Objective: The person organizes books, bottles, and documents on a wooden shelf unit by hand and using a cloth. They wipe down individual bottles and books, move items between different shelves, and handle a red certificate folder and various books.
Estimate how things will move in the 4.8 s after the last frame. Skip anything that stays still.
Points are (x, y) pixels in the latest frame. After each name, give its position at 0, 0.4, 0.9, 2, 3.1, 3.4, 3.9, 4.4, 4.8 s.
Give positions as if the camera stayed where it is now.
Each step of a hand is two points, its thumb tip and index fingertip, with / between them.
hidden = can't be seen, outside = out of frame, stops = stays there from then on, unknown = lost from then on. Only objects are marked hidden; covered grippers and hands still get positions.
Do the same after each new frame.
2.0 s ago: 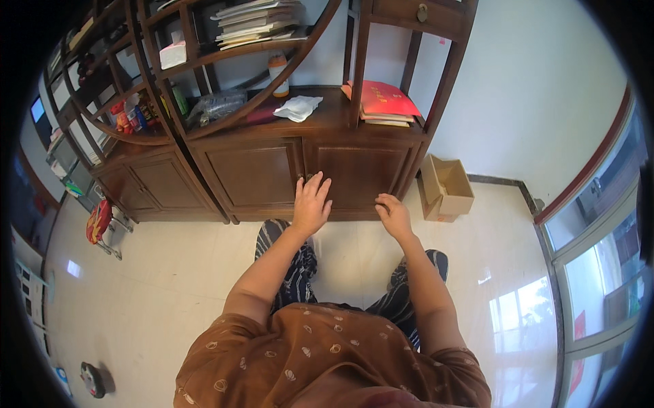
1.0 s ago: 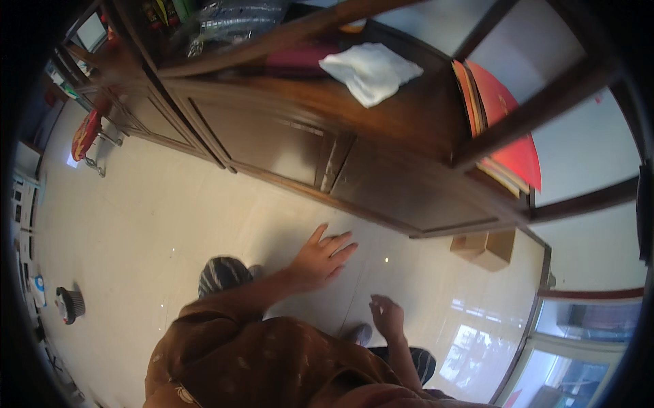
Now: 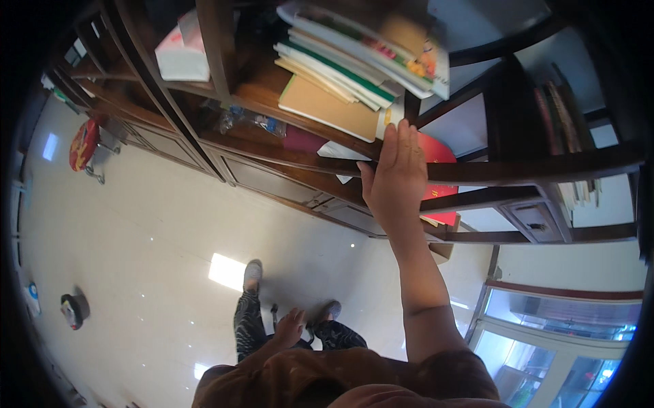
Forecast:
stack of books with plain brown cover: (393, 36) (393, 36) (393, 36) (393, 36) (396, 49) (396, 48) (411, 52) (398, 70) (381, 83)
left hand: (302, 327)/(303, 311) (300, 314)/(299, 293) (283, 275)/(287, 243) (294, 46)/(274, 34) (293, 24)/(293, 24) (291, 54)/(294, 47) (303, 56)/(302, 56) (305, 71)/(306, 79) (295, 89)/(301, 93)
right hand: (367, 164)/(393, 127) (368, 177)/(390, 131) (367, 183)/(387, 133) (425, 89)/(422, 93) (401, 69)/(409, 79) (408, 87)/(409, 84) (425, 91)/(411, 90) (424, 130)/(414, 118) (408, 147)/(393, 125)

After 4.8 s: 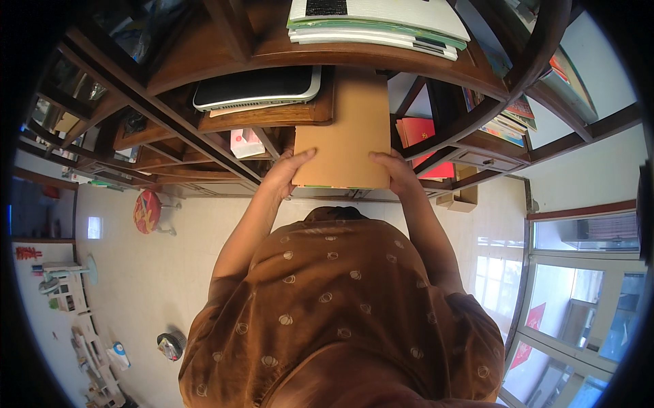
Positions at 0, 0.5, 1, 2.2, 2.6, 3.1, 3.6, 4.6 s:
stack of books with plain brown cover: (345, 135) (363, 153) (381, 160) (346, 131) (209, 107) (175, 102) (162, 98) hidden
left hand: (312, 148)/(315, 144) (328, 185)/(332, 170) (318, 184)/(321, 162) (309, 161)/(307, 153) (219, 200)/(209, 184) (149, 188)/(142, 161) (134, 216)/(123, 176) unknown
right hand: (371, 153)/(364, 142) (374, 197)/(372, 181) (387, 193)/(388, 177) (361, 158)/(365, 148) (291, 177)/(287, 159) (225, 165)/(226, 130) (211, 210)/(211, 174) unknown

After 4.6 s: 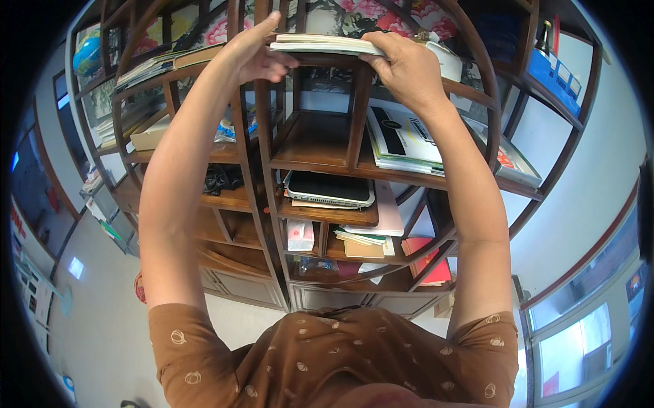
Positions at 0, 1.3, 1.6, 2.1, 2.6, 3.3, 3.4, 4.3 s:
stack of books with plain brown cover: (327, 45) hidden hidden hidden hidden hidden (341, 53) (341, 53)
stack of books with pink cover: (385, 214) (385, 214) (382, 213) (385, 220) (373, 239) (386, 275) (392, 276) (380, 130)
left hand: (280, 19)/(285, 42) (353, 248)/(349, 234) (345, 225)/(346, 229) (348, 234)/(349, 235) (352, 248)/(346, 246) (353, 304)/(346, 298) (358, 307)/(349, 301) (326, 189)/(314, 169)
right hand: (365, 57)/(365, 43) (406, 224)/(410, 222) (394, 230)/(395, 229) (400, 234)/(399, 233) (394, 252)/(392, 254) (392, 318)/(394, 304) (392, 320)/(395, 307) (430, 200)/(425, 176)

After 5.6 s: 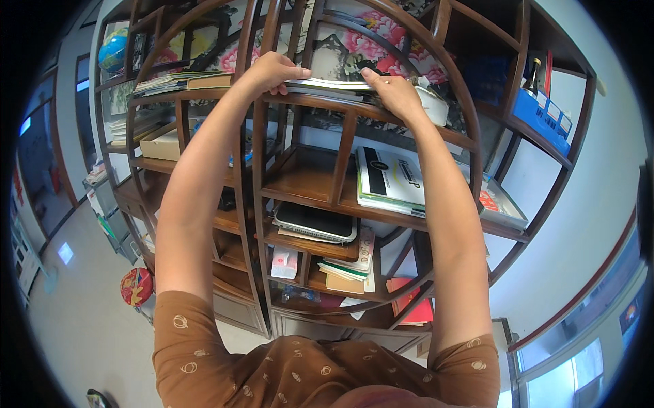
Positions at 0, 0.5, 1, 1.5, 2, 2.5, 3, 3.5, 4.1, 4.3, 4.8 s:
stack of books with bicycle cartoon cover: (363, 250) (363, 250) (363, 250) (362, 253) (354, 265) (357, 293) (357, 275) (366, 288) (340, 69) (339, 77) hidden
left hand: (311, 74)/(296, 77) (309, 83)/(294, 75) (314, 181)/(313, 166) (341, 266)/(336, 258) (339, 276)/(327, 268) (335, 302)/(334, 296) (335, 288)/(334, 285) (334, 317)/(338, 297) (311, 48)/(310, 54) (317, 74)/(308, 77) unknown
right hand: (362, 74)/(370, 91) (362, 85)/(365, 87) (415, 185)/(413, 173) (373, 264)/(370, 266) (366, 277)/(368, 283) (368, 308)/(371, 309) (367, 295)/(370, 293) (380, 323)/(389, 311) (367, 67)/(365, 71) (364, 69)/(372, 81) unknown

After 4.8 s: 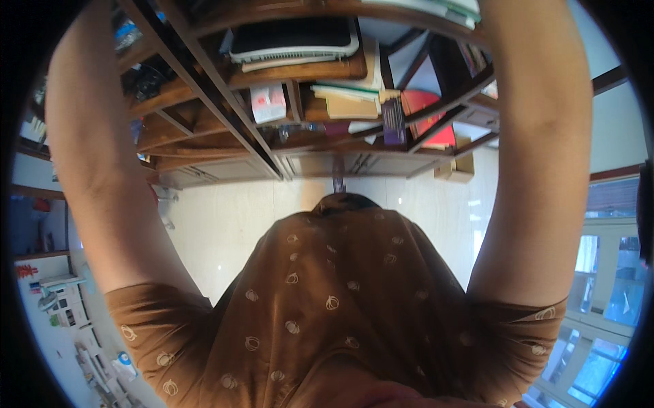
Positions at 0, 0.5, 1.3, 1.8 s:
flat purple box: (393, 119) (393, 119) (376, 164) (321, 226)

